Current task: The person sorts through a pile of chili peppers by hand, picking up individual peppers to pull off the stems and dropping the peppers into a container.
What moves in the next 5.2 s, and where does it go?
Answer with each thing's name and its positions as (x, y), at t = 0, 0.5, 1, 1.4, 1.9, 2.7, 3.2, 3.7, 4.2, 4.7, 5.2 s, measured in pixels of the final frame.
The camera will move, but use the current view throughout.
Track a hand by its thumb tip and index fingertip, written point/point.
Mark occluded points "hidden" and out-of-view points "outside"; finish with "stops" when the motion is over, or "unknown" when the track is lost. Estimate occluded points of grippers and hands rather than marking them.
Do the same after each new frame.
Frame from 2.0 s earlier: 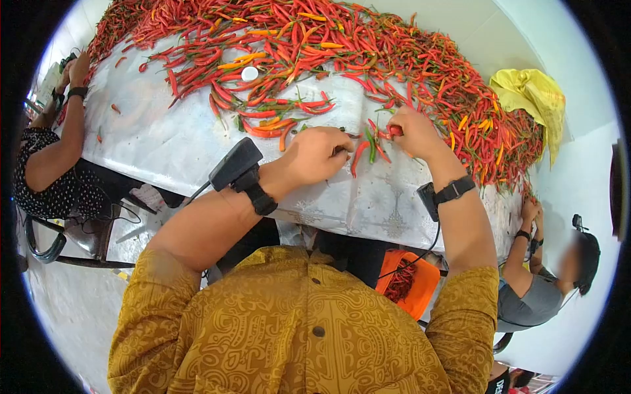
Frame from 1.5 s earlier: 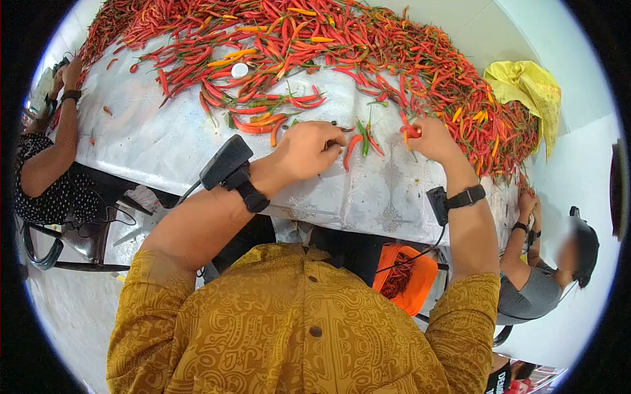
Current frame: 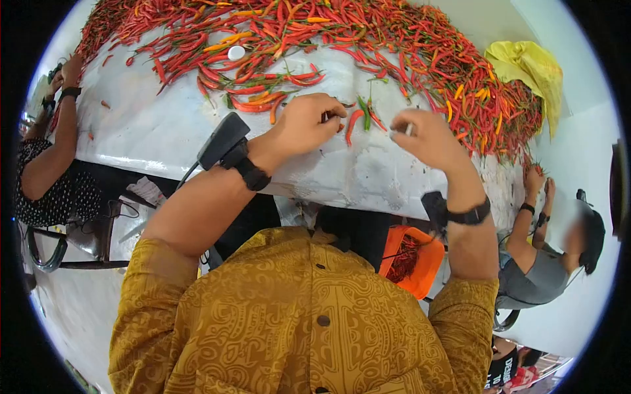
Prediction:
bunch of green and red chilies: (366, 116) (380, 109) (386, 104) (359, 129) (334, 104) (441, 141) (436, 150) (434, 151) (433, 151) (432, 152) (421, 145)
handful of red and orange chilies: (256, 103) (256, 103) (256, 103) (256, 103) (256, 103) (256, 103) (256, 103) (278, 99) (253, 83) (259, 95) (228, 77)
left hand: (337, 120)/(341, 113) (329, 103)/(333, 95) (314, 78)/(320, 67) (302, 75)/(311, 63) (266, 89)/(268, 76) (248, 106)/(267, 89) (260, 91)/(268, 75) (277, 114)/(271, 99) (258, 94)/(255, 86) (259, 103)/(256, 92) (240, 60)/(246, 65)
right hand: (396, 140)/(399, 134) (388, 118)/(390, 109) (389, 117)/(387, 108) (365, 125)/(362, 117) (346, 110)/(344, 101) (448, 131)/(444, 135) (451, 134)/(446, 134) (442, 130)/(444, 129) (440, 130)/(442, 128) (442, 129)/(442, 128) (431, 122)/(429, 122)

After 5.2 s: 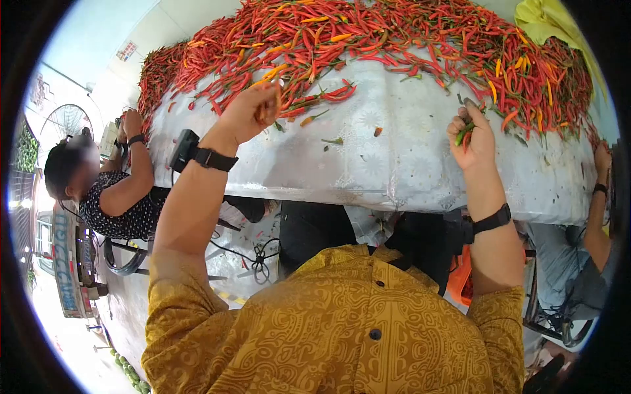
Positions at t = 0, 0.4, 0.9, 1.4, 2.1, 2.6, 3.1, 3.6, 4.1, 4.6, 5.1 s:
handful of red and orange chilies: (266, 106) (264, 104) (294, 106) (292, 110) (296, 97) (303, 96) (323, 68) (324, 69) (326, 95) (352, 78) (396, 95)
left hand: (271, 91)/(278, 94) (266, 84)/(273, 85) (300, 123)/(297, 112) (292, 123)/(289, 111) (301, 111)/(297, 101) (301, 107)/(300, 95) (335, 87)/(322, 82) (323, 86)/(321, 78) (316, 111)/(315, 100) (345, 89)/(344, 78) (410, 102)/(408, 101)

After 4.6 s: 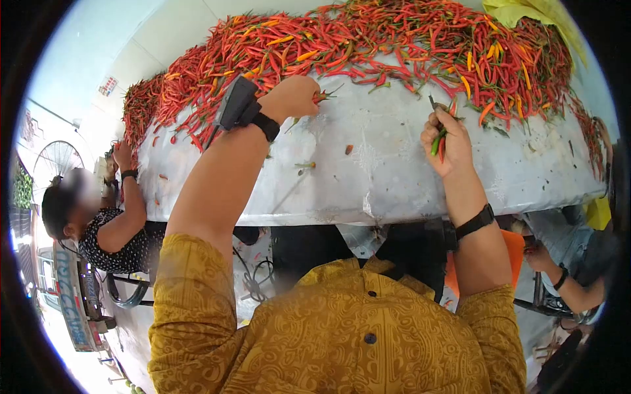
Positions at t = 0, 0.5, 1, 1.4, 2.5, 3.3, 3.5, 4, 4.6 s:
white bottle cap: (246, 115) (246, 115) (246, 115) (246, 115) (246, 115) (322, 109) (323, 110) hidden hidden
handful of red and orange chilies: (318, 98) (359, 111) (462, 151) hidden hidden hidden hidden hidden hidden
left hand: (314, 109)/(313, 98) (375, 116)/(373, 115) (466, 134)/(448, 130) (501, 160)/(479, 121) (258, 133)/(239, 102) (326, 111)/(335, 98) (326, 114)/(331, 96) (231, 102)/(230, 90) (266, 124)/(262, 108)
right hand: (438, 110)/(436, 107) (430, 112)/(425, 108) (459, 145)/(437, 129) (474, 157)/(458, 138) (532, 194)/(543, 174) (460, 168)/(464, 150) (460, 167)/(465, 151) (490, 109)/(493, 89) (477, 83)/(492, 58)

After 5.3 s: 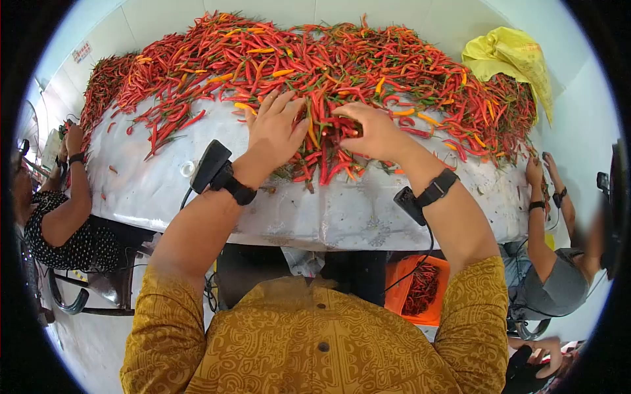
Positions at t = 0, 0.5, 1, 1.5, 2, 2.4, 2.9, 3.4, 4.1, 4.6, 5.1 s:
bunch of orange, yellow and green chilies: hidden hidden hidden hidden hidden hidden (410, 187) (401, 179) (328, 180) (329, 173) (315, 175)
left hand: (307, 124)/(301, 102) (323, 141)/(325, 118) (318, 149)/(319, 121) (317, 177)/(337, 145) (290, 163)/(298, 137) (273, 188)/(271, 179) (307, 182)/(311, 171) (343, 166)/(347, 156) (329, 147)/(339, 156) (334, 146)/(337, 153) (341, 157)/(334, 156)
right hand: (343, 142)/(338, 109) (397, 148)/(397, 124) (348, 165)/(342, 134) (381, 182)/(382, 148) (365, 194)/(361, 168) (375, 193)/(366, 177) (334, 196)/(328, 177) (407, 187)/(414, 181) (396, 159)/(405, 154) (352, 170)/(360, 163) (414, 165)/(424, 169)

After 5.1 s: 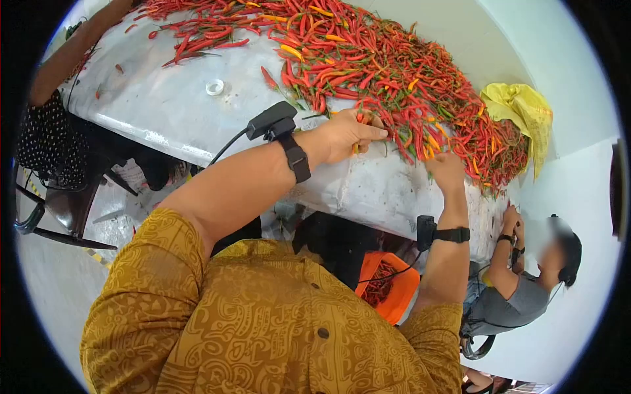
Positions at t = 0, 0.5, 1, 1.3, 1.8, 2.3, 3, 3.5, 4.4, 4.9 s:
left hand: (385, 130)/(378, 127) (389, 136)/(386, 134) (382, 110)/(383, 118) (386, 126)/(380, 125) (384, 120)/(382, 123) (385, 120)/(381, 125) (382, 122)/(380, 120) (386, 122)/(381, 122) (387, 129)/(384, 125) (384, 124)/(381, 122)
right hand: (427, 163)/(433, 169) (419, 144)/(416, 155) (417, 157)/(425, 161) (422, 170)/(427, 166) (402, 147)/(405, 140) (433, 163)/(434, 157) (427, 163)/(434, 162) (401, 143)/(401, 141) (385, 139)/(388, 135) (429, 171)/(433, 173)

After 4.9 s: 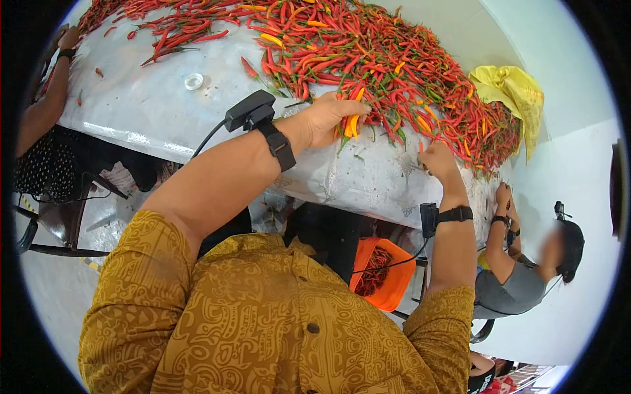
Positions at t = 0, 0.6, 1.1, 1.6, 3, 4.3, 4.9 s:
right hand: (419, 155)/(424, 157) (392, 121)/(402, 123) (406, 142)/(413, 137) (414, 134)/(415, 130) (395, 123)/(397, 118) (407, 137)/(410, 131) (402, 130)/(405, 120)

